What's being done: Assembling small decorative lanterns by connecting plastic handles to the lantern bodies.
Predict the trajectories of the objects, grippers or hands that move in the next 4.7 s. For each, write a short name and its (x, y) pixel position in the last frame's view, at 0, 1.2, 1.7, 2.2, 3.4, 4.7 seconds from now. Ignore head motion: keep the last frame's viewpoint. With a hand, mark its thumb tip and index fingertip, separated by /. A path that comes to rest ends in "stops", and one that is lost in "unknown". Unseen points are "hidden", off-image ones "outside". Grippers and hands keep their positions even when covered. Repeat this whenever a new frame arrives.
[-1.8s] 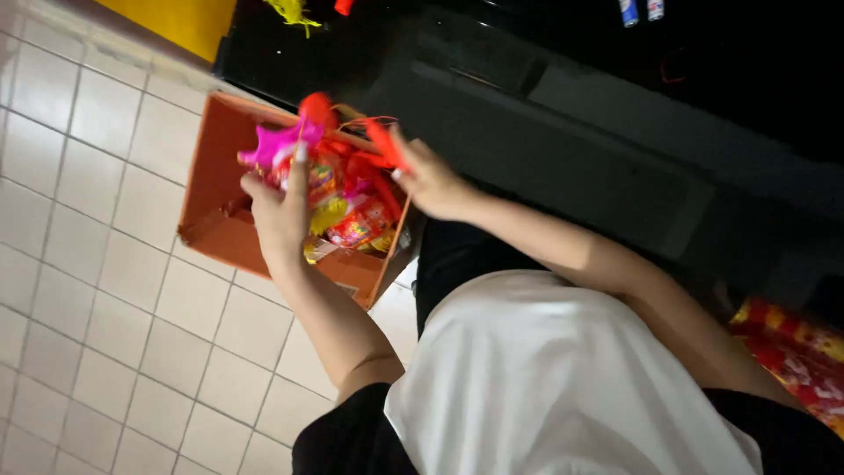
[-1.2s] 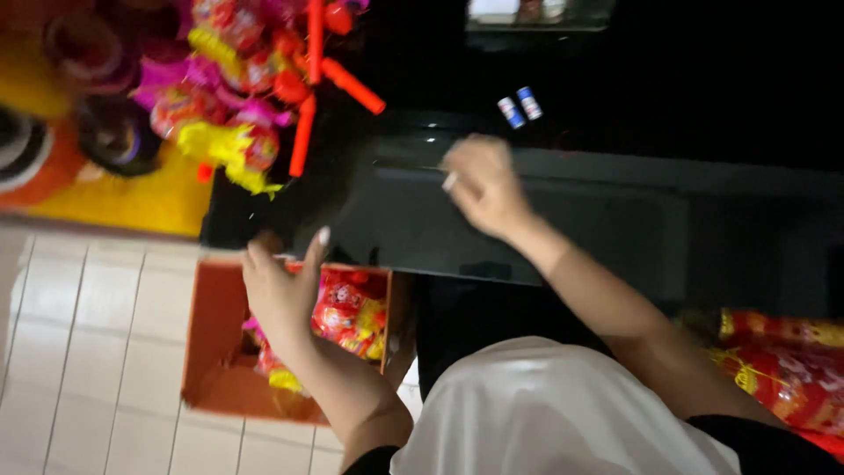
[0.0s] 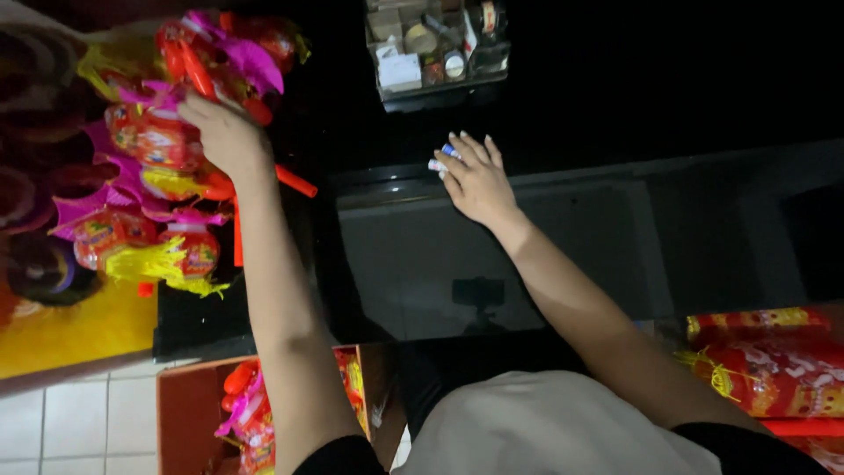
red lantern with pink roof and yellow tassel: (211, 82) (406, 301) (455, 268) (410, 210) (413, 212) (426, 210)
red plastic handle tube: hidden (464, 252) (485, 147) (485, 174) (483, 181) (483, 203)
left hand: (220, 94)/(195, 93) (455, 327)/(456, 269) (406, 236)/(455, 182) (367, 187)/(419, 175) (389, 206)/(415, 187) (419, 226)/(430, 190)
right hand: (442, 173)/(435, 154) (468, 277)/(471, 245) (494, 173)/(484, 152) (482, 175)/(475, 156) (485, 174)/(469, 190) (480, 185)/(469, 193)

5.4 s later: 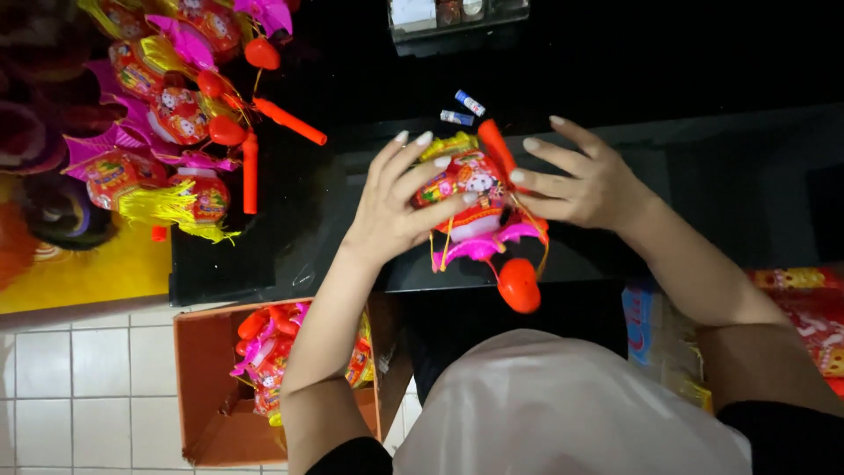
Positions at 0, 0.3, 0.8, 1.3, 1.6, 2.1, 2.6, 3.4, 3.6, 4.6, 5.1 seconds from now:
red lantern with pink roof and yellow tassel: (464, 195) (470, 210) (465, 196) (429, 181) (387, 169) (351, 219) stops
red plastic handle tube: (501, 156) (522, 249) (513, 217) (549, 162) (504, 141) (491, 143) (483, 147) (476, 143) (479, 145) (479, 135) (479, 132)
left hand: (449, 235)/(472, 204) (442, 235)/(446, 151) (476, 203)/(457, 175) (392, 167)/(430, 168) (367, 152)/(370, 158) (497, 142)/(491, 146) (468, 131)/(479, 109) (456, 128)/(459, 112) (457, 129)/(457, 114) (441, 123)/(443, 110) (440, 120)/(441, 109)
right hand: (519, 194)/(513, 196) (532, 264)/(511, 253) (508, 198)/(492, 190) (549, 125)/(516, 139) (493, 140)/(485, 118) (498, 134)/(483, 120) (484, 140)/(473, 142) (476, 153)/(472, 142) (473, 157)/(476, 136) (486, 141)/(491, 133) (487, 143)/(496, 126)

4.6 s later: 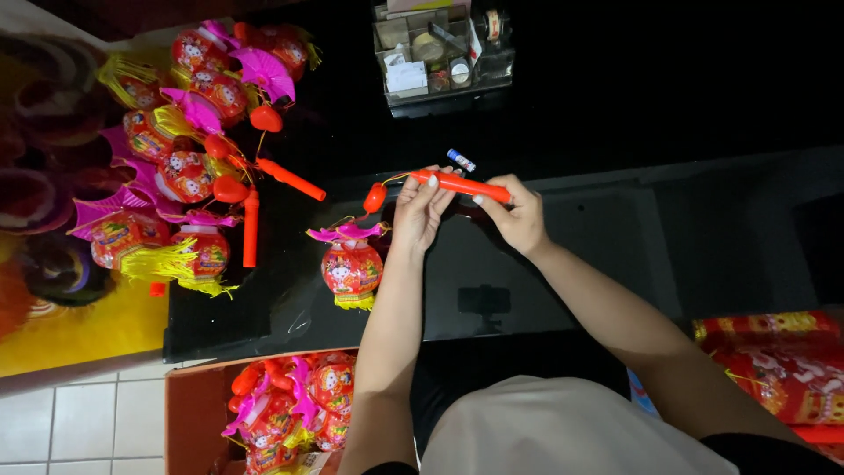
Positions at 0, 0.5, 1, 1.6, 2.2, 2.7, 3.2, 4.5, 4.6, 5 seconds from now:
red plastic handle tube: (471, 189) (471, 186) (470, 187) (471, 187) (465, 187) (435, 181) (422, 181) (458, 191) stops
blue and white battery: (462, 160) (462, 160) (462, 160) (462, 160) (462, 160) (462, 160) hidden (481, 161) stops
blue and white battery: (447, 176) (447, 176) (447, 176) (447, 176) (447, 176) (447, 176) hidden (498, 189) stops
left hand: (434, 179)/(436, 166) (433, 176)/(434, 164) (433, 177)/(435, 164) (431, 175)/(433, 166) (412, 171)/(420, 171) (416, 170)/(422, 172) (403, 170)/(413, 177) (445, 177)/(449, 184) stops
right hand: (477, 195)/(482, 188) (479, 196)/(486, 181) (479, 193)/(477, 178) (480, 194)/(476, 180) (480, 198)/(476, 191) (457, 206)/(453, 184) (439, 175)/(441, 165) (490, 151)/(487, 145) (500, 145)/(496, 138) (500, 144)/(497, 139)

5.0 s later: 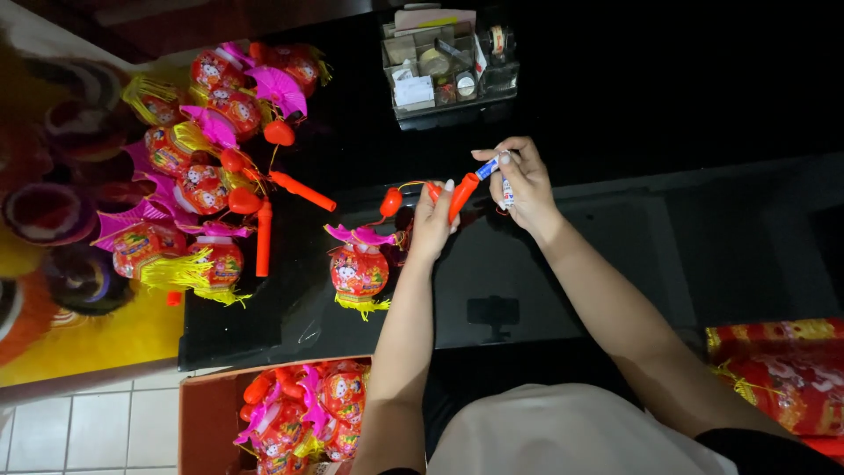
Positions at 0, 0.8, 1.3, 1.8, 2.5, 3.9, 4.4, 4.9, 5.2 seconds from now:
red plastic handle tube: (462, 197) (455, 194) (463, 192) (464, 196) (461, 186) (472, 188) (479, 198) (482, 206) (477, 196)
blue and white battery: (508, 194) (498, 205) (492, 165) (495, 162) (474, 155) hidden hidden hidden hidden
left hand: (448, 182)/(452, 193) (442, 181)/(447, 191) (450, 182)/(452, 192) (452, 183)/(455, 195) (432, 182)/(444, 191) (459, 175)/(450, 153) (459, 178)/(453, 159) stops
right hand: (505, 154)/(502, 149) (482, 170)/(473, 152) (488, 165)/(485, 146) (497, 159)/(502, 141) (459, 187)/(456, 177) (480, 195)/(476, 181) (478, 188)/(467, 199) (479, 191)/(466, 191) (480, 194)/(475, 189)

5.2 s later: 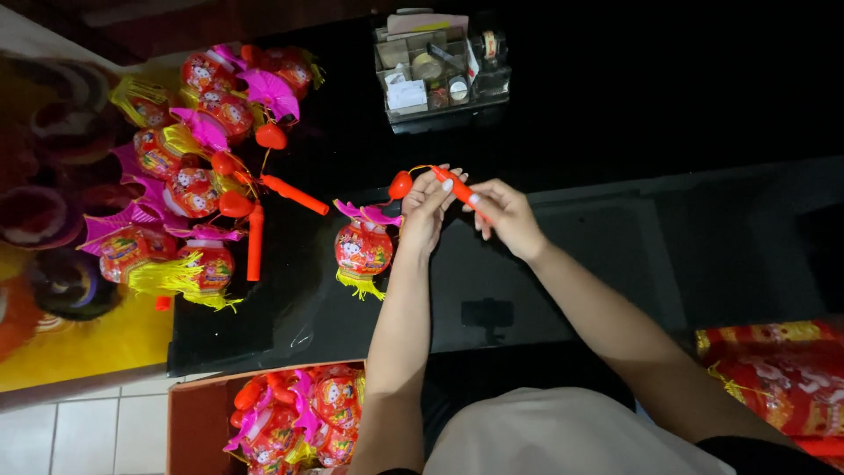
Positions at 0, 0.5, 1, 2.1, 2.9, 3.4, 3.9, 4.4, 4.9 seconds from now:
red lantern with pink roof and yellow tassel: (363, 248) (363, 248) (363, 248) (363, 248) (363, 248) (363, 248) (407, 246) (439, 245) (455, 237)
red plastic handle tube: (470, 199) (478, 210) (475, 209) (472, 209) (470, 207) (492, 210) (502, 213) (510, 227) (516, 212)
left hand: (452, 184)/(448, 167) (454, 188)/(451, 170) (452, 187)/(450, 168) (462, 191)/(454, 180) (463, 190)/(456, 178) (461, 235)/(450, 206) (416, 229)/(381, 213) (426, 240)/(435, 223) (462, 272)/(431, 214)
right hand: (473, 197)/(468, 192) (477, 197)/(464, 206) (472, 200)/(462, 198) (468, 200)/(462, 210) (466, 200)/(462, 210) (475, 202)/(474, 208) (494, 192)/(485, 197) (510, 208)/(501, 215) (507, 223)/(500, 201)

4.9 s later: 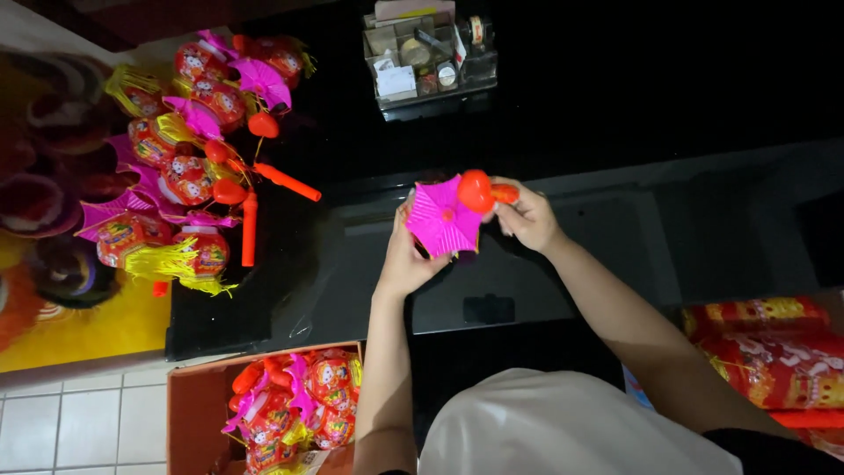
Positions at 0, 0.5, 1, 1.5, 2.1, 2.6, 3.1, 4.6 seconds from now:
red lantern with pink roof and yellow tassel: (444, 219) (443, 226) (433, 221) (465, 242) (443, 244) (389, 247) (351, 230) (351, 230)
red plastic handle tube: (504, 194) (469, 185) (476, 204) (510, 219) (497, 217) (507, 210) (499, 207) (482, 188)
left hand: (452, 253)/(421, 196) (454, 252)/(427, 199) (438, 262)/(398, 227) (457, 324)/(440, 208) (422, 220)/(438, 217) (389, 221)/(384, 217) (495, 238)/(491, 250) (450, 180)/(451, 167)
right hand: (496, 204)/(489, 183) (486, 214)/(473, 203) (487, 228)/(471, 238) (508, 227)/(499, 210) (496, 185)/(485, 196) (494, 187)/(481, 197) (489, 190)/(476, 185) (491, 193)/(495, 196)

